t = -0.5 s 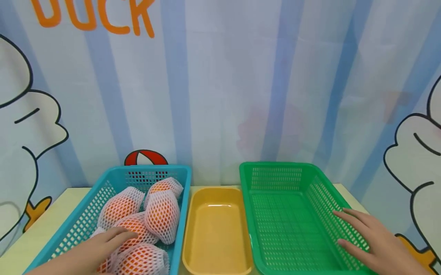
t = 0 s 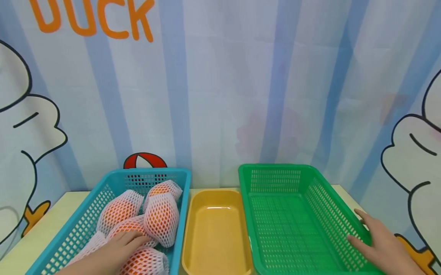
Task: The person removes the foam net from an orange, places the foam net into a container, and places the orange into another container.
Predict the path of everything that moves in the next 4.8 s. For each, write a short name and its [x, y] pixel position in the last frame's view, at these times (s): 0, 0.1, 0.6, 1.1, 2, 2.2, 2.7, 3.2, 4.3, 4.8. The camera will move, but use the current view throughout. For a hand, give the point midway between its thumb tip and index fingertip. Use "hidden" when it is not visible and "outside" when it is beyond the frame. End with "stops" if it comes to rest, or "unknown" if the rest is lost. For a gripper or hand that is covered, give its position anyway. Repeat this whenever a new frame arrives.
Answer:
orange: [140, 266] [140, 266] [140, 266] [140, 266] [146, 260] [145, 259] [135, 252] [138, 247] [147, 236] [155, 232]
white foam net: [144, 264] [144, 264] [144, 264] [144, 264] [150, 259] [149, 258] [139, 250] [143, 246] [153, 237] [161, 232]
left hand: [154, 250] [154, 249] [155, 254] [159, 252] [160, 251] [159, 250] [151, 239] [153, 233] [163, 224] [172, 219]
right hand: [337, 217] [339, 218] [341, 223] stops

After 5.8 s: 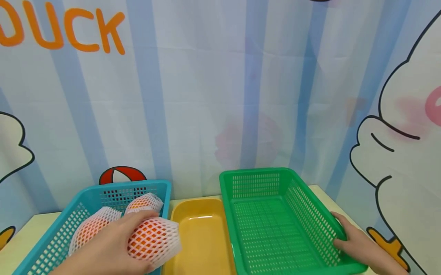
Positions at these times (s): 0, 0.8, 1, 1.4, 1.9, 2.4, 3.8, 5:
orange: [147, 241] [158, 241] [160, 239] [166, 238] [173, 237] [180, 236] [201, 226] [220, 219]
white foam net: [153, 241] [164, 241] [166, 239] [172, 238] [178, 237] [185, 236] [206, 227] [226, 221]
left hand: [165, 231] [173, 232] [175, 230] [180, 228] [185, 229] [191, 227] [209, 217] [226, 213]
right hand: [322, 220] [322, 218] [321, 217] [321, 215] [322, 206] [307, 199] [268, 202] [241, 208]

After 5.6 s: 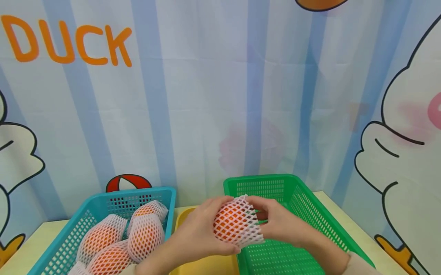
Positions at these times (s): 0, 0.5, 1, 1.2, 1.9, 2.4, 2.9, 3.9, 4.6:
orange: [231, 222] [235, 216] [238, 216] [239, 214] [250, 210] [265, 217] [260, 223] [262, 228] [262, 228]
white foam net: [237, 222] [238, 218] [236, 219] [236, 219] [228, 219] [209, 229] [203, 239] stops
left hand: [236, 214] [238, 210] [233, 211] [230, 212] [215, 216] [198, 218] [195, 219] [189, 213] [139, 224]
right hand: [236, 208] [232, 203] [238, 203] [239, 203] [247, 197] [256, 207] [250, 215] [252, 205] [281, 184]

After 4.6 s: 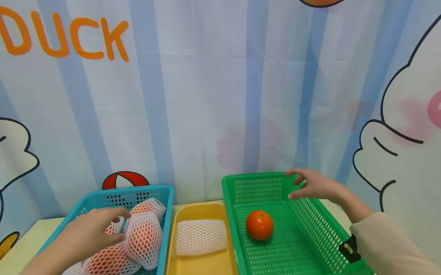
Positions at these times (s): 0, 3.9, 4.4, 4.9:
white foam net: [74, 270] hidden hidden [107, 247]
right hand: [280, 182] [320, 219] stops

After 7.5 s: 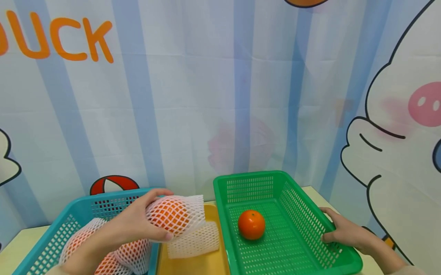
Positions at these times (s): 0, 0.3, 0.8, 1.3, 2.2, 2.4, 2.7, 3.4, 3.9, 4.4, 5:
orange: [170, 217] [174, 217] [180, 216] [182, 215] [185, 215] [186, 215] [188, 215] stops
white foam net: [176, 215] [180, 215] [186, 214] [189, 214] [192, 214] [193, 214] [195, 214] [198, 212] stops
left hand: [176, 208] [181, 206] [185, 204] [187, 203] [191, 204] [192, 204] [193, 203] [196, 202] stops
right hand: [311, 216] [311, 216] [311, 216] [313, 207] [298, 193] [293, 191] [286, 189] [262, 188] [242, 191] [224, 198] [216, 194]

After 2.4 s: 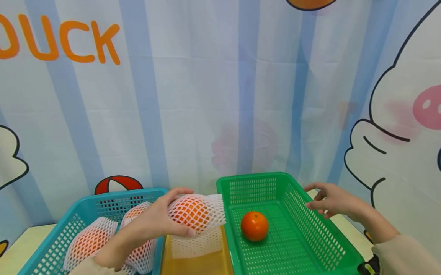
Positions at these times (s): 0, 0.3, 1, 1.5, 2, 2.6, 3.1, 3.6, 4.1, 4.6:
orange: [190, 215] [192, 214] [195, 213] [195, 211] [193, 211] [194, 212] [195, 211] [201, 208] [207, 201] [212, 195]
white foam net: [197, 214] [199, 213] [202, 212] [202, 210] [200, 208] [201, 209] [202, 208] [207, 205] [211, 199] [212, 195]
left hand: [196, 204] [197, 203] [200, 202] [201, 200] [199, 199] [199, 199] [201, 199] [205, 197] [213, 192] [213, 187]
right hand: [296, 193] [289, 190] [266, 189] [245, 191] [227, 198] [219, 194] [218, 195] [215, 194] [213, 195] [217, 187]

